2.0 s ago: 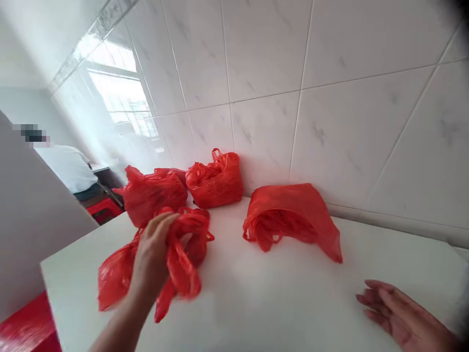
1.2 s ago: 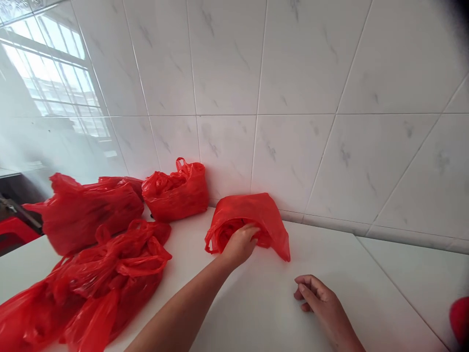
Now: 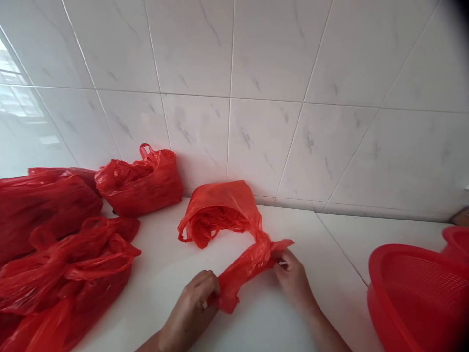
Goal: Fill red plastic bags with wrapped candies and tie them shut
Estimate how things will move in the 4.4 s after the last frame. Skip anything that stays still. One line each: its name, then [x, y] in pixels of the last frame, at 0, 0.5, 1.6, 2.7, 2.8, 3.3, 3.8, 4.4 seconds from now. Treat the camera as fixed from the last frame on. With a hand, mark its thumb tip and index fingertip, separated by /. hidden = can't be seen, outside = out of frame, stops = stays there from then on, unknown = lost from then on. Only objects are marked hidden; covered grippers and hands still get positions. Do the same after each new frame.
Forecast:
red plastic bag for candies: [245, 266] [247, 261] [237, 281] [241, 306] [247, 307] [258, 291] [264, 313] [264, 312]
left hand: [211, 300]/[212, 304] [206, 283]/[216, 268] [216, 290]/[225, 280] [218, 272]/[223, 271] [226, 282]/[232, 279] [244, 319]/[263, 324] unknown
right hand: [274, 264]/[267, 257] [283, 269]/[283, 251] [291, 273]/[296, 265] [244, 306]/[245, 290] [247, 302]/[248, 278] [266, 290]/[272, 271] [297, 292]/[287, 300] [296, 328]/[282, 313]

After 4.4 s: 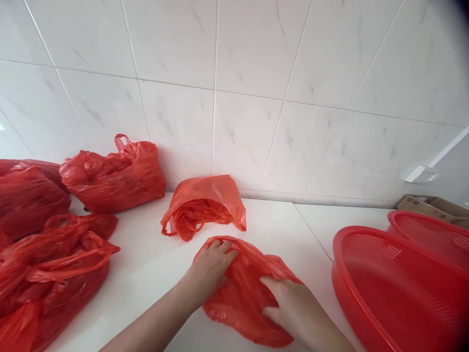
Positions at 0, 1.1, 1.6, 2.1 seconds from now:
red plastic bag for candies: [245, 291] [248, 287] [246, 271] [245, 269]
left hand: [225, 274]/[242, 259] [235, 311]/[250, 276] [234, 288]/[241, 262] [235, 285]/[241, 262]
right hand: [273, 301]/[261, 291] [261, 274]/[261, 245] [340, 332]/[327, 309] unknown

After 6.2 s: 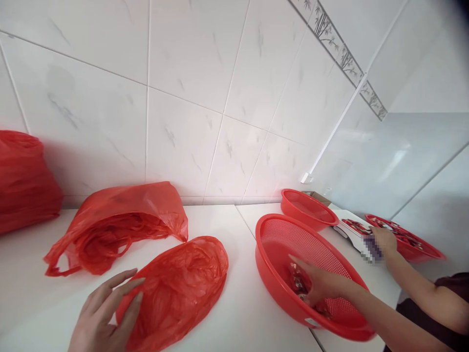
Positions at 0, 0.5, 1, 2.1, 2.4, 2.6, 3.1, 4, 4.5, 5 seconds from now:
red plastic bag for candies: [174, 290] [177, 291] [180, 292] [177, 299] [177, 298] [178, 298] stops
handful of wrapped candies: [299, 279] hidden hidden [192, 291] stops
handful of wrapped candies: hidden hidden hidden hidden hidden [292, 252] [282, 248] [179, 275] stops

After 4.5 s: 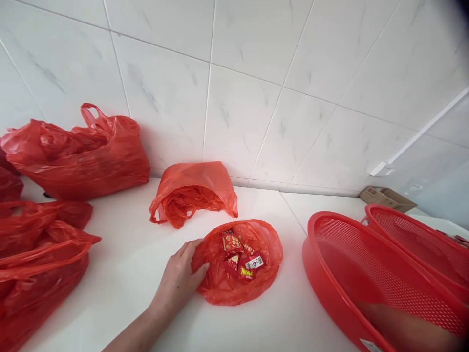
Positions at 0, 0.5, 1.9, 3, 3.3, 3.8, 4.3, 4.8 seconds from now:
red plastic bag for candies: [237, 261] [237, 263] [244, 250] [233, 237] [230, 249] [224, 245] [226, 267] [212, 265]
left hand: [202, 261]/[204, 242] [201, 263]/[204, 242] [175, 202]/[176, 208] [214, 230]/[219, 232] [199, 223]/[210, 222] [198, 233]/[208, 222] [211, 240]/[222, 240] [210, 243]/[212, 246]

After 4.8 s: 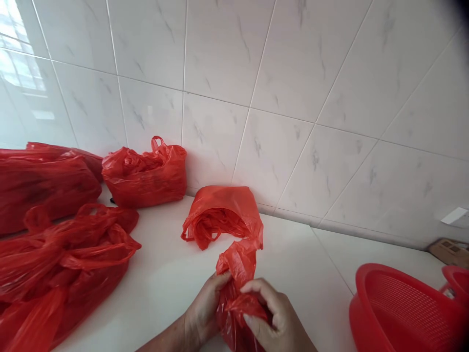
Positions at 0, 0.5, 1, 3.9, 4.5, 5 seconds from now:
red plastic bag for candies: [239, 298] [251, 322] [254, 327] [106, 249] [121, 231] [121, 231]
red bag of spare bags: [222, 213] [222, 213] [222, 213] [222, 213] [222, 213] [259, 221]
left hand: [237, 271]/[240, 276] [258, 290]/[254, 289] [246, 274]/[246, 285] [116, 243]/[121, 217] [212, 242]/[210, 216] [232, 253]/[237, 249]
right hand: [246, 314]/[244, 300] [251, 280]/[252, 291] [273, 268]/[253, 280] [256, 283]/[258, 290] [258, 279]/[258, 289] [261, 277]/[261, 260]

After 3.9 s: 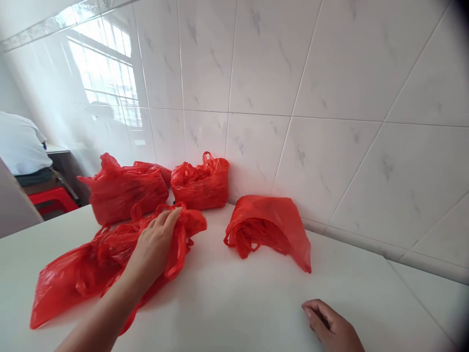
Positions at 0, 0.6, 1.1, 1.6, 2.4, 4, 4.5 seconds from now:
red plastic bag for candies: [172, 240] [185, 226] stops
red bag of spare bags: [269, 227] [269, 227] [300, 237] [295, 247] [261, 220] [257, 222] [257, 222]
empty red plastic bag: hidden hidden hidden hidden [353, 297] [289, 305] [333, 315]
small crumpled red plastic bag: hidden hidden hidden hidden [307, 308] [345, 253] [345, 253]
left hand: [180, 236]/[183, 216] [252, 251]/[250, 224] [273, 267]/[279, 264] [284, 280]/[283, 237] [251, 233]/[258, 230] [290, 285]/[289, 281] [277, 264]/[273, 263]
right hand: [303, 310]/[305, 319] [305, 306]/[305, 318] [309, 305]/[308, 284] [290, 276]/[290, 275] [390, 339]/[368, 324] [322, 332]/[327, 312] unknown

